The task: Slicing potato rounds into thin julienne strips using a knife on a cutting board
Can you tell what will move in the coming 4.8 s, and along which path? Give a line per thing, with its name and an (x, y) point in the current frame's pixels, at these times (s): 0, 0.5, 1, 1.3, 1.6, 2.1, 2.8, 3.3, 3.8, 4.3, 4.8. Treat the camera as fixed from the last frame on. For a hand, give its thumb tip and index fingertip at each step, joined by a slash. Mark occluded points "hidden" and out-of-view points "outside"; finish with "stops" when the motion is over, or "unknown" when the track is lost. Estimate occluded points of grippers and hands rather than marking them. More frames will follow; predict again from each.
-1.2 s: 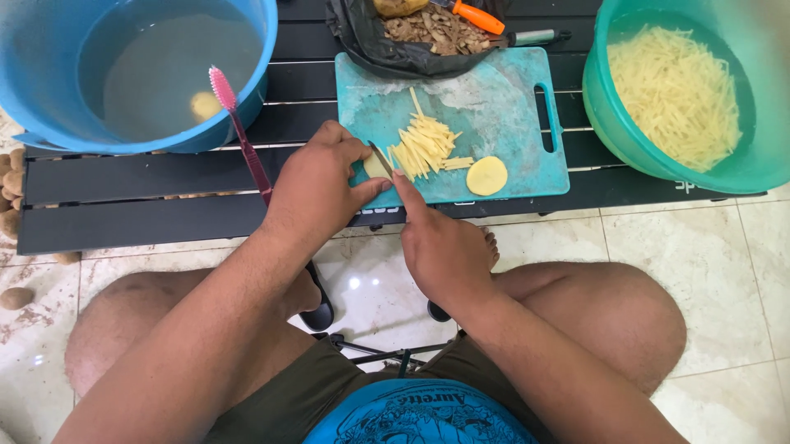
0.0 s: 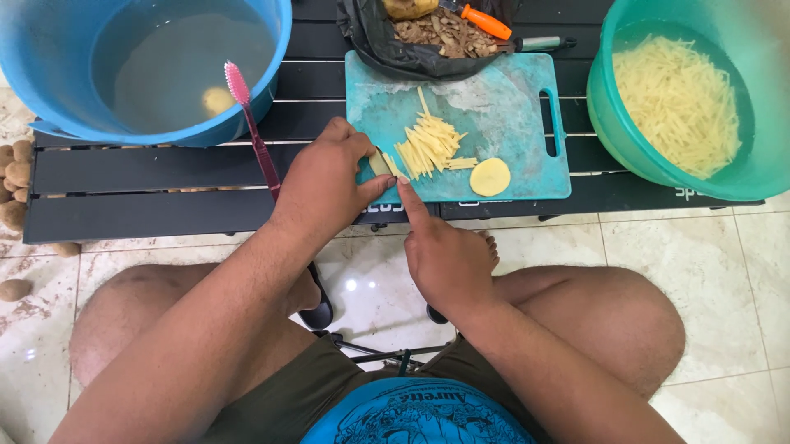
small knife with orange handle: (389, 168) (386, 162) (401, 157) (401, 170) (395, 170) (386, 160) (395, 171) (389, 166) (407, 167) (419, 174) (420, 183)
stack of partial potato slices: (378, 164) (377, 163) (380, 162) (381, 165) (382, 164) (377, 161) (382, 165) (379, 165) (388, 166) (384, 170) (388, 180)
left hand: (381, 184)/(368, 158) (379, 181)/(368, 156) (379, 182)/(367, 156) (379, 184)/(370, 158) (379, 183)/(370, 156) (377, 180)/(369, 157) (381, 185)/(373, 160) (380, 183)/(373, 162) (382, 183)/(373, 162) (386, 192)/(374, 144) (391, 203)/(380, 160)
right hand: (418, 232)/(401, 180) (412, 229)/(397, 177) (424, 220)/(411, 167) (432, 234)/(416, 181) (427, 236)/(408, 184) (411, 222)/(395, 171) (427, 234)/(411, 182) (419, 228)/(401, 181) (433, 227)/(417, 177) (442, 219)/(431, 165) (445, 232)/(429, 184)

